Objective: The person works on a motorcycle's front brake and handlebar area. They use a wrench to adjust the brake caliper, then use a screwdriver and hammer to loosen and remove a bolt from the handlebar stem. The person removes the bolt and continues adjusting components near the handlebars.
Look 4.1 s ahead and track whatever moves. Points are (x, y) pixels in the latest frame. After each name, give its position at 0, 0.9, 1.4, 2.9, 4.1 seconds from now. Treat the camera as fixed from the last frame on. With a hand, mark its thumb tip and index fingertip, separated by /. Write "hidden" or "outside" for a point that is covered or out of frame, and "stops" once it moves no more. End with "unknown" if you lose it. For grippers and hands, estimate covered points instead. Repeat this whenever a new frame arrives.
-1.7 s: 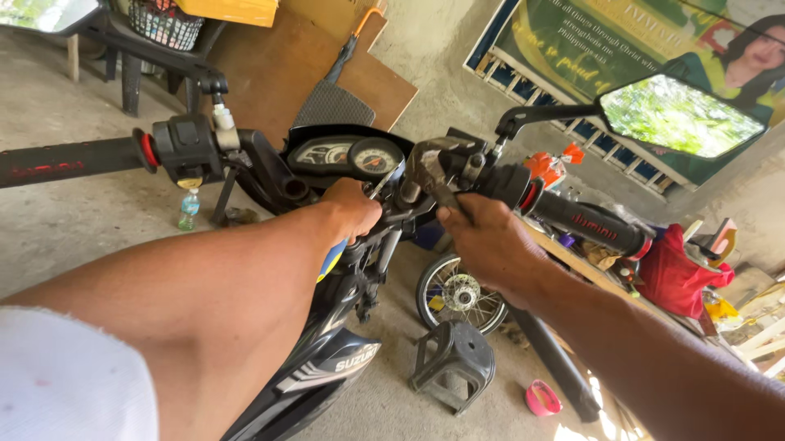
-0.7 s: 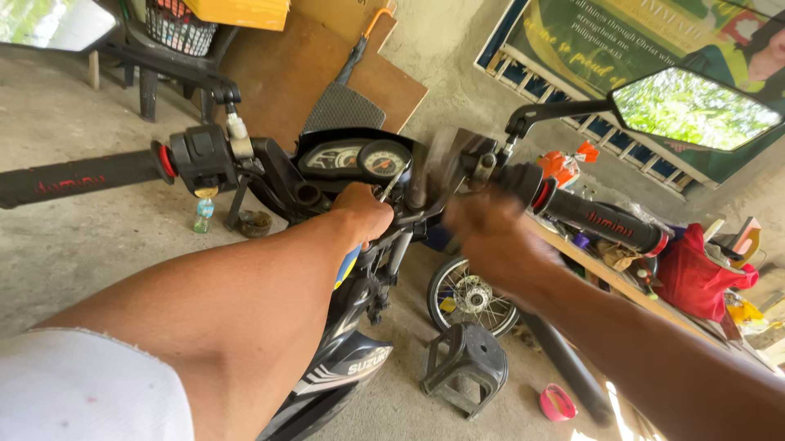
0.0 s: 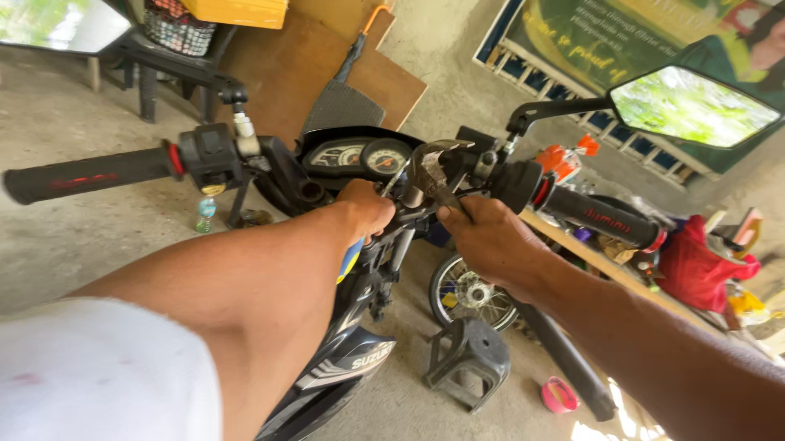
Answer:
claw hammer with black handle: (503, 276) (520, 198) (515, 260) (515, 245) (519, 199)
right hand: (441, 215)/(450, 239) (476, 130)/(486, 171) (459, 184)/(462, 216) (457, 155)/(469, 194) (476, 123)/(480, 167)

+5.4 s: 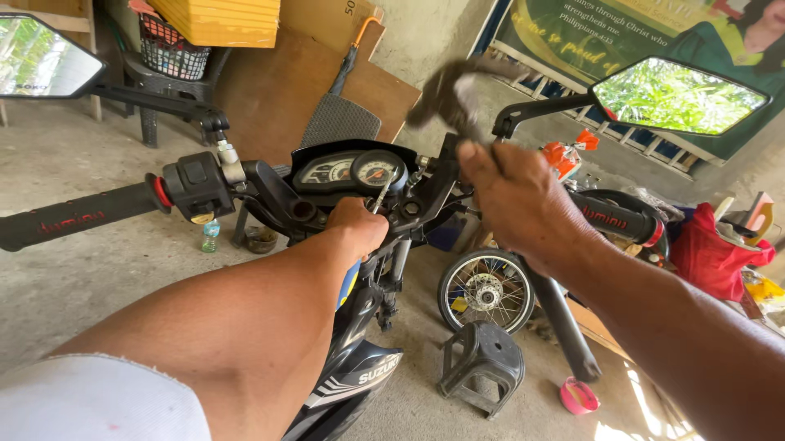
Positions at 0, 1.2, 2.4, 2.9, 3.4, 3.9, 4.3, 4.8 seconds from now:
claw hammer with black handle: (518, 223) (502, 264) (511, 245) (501, 283) (545, 266) (563, 322) (515, 302) (488, 331)
blue and yellow screwdriver: (357, 255) (356, 256) (359, 253) (360, 256) (364, 239) (370, 231) (359, 250) (59, 407)
left hand: (369, 227)/(373, 225) (374, 225)/(376, 225) (370, 225)/(375, 223) (372, 226)/(376, 227) (383, 181)/(374, 187) (373, 147)/(385, 183) (355, 169)/(370, 199) (148, 312)/(123, 332)
right hand: (468, 154)/(480, 196) (450, 190)/(454, 227) (456, 171)/(467, 212) (436, 216)/(448, 257) (494, 182)/(490, 223) (511, 238)/(514, 288) (464, 252)/(491, 290) (429, 298)/(461, 329)

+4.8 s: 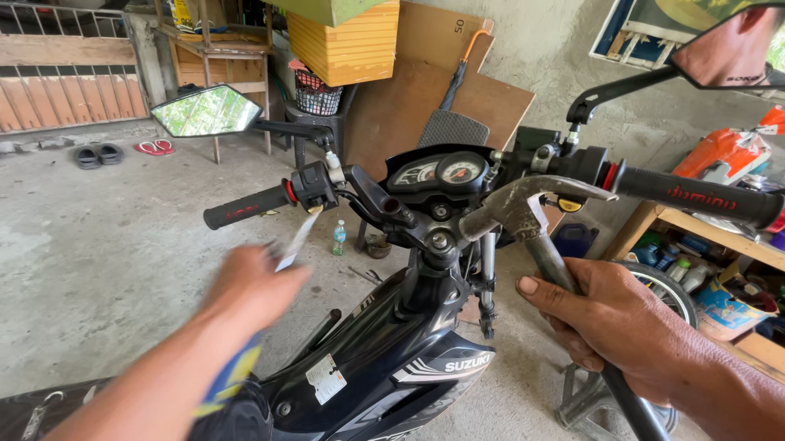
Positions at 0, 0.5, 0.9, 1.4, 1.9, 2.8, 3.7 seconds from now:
claw hammer with black handle: (583, 318) (553, 327) (530, 333) (686, 252) outside (784, 198) (735, 247)
blue and yellow screwdriver: (251, 331) (84, 404) (72, 400) (419, 200) (481, 185) (486, 199) (484, 272)
metal wrenches: (51, 413) (51, 413) outside (445, 174) (505, 158) (505, 158) (507, 228)
left hand: (301, 276)/(287, 289) (96, 421)/(72, 409) (90, 401)/(68, 402) (450, 160)/(449, 161) (514, 143)/(509, 152) (517, 161)/(519, 159) (519, 229)/(514, 239)
right hand: (519, 281)/(554, 315) (497, 301)/(522, 328) (463, 302)/(492, 332) (590, 177)/(599, 209) (668, 108)/(667, 136) (654, 113)/(659, 149) (612, 158)/(628, 198)

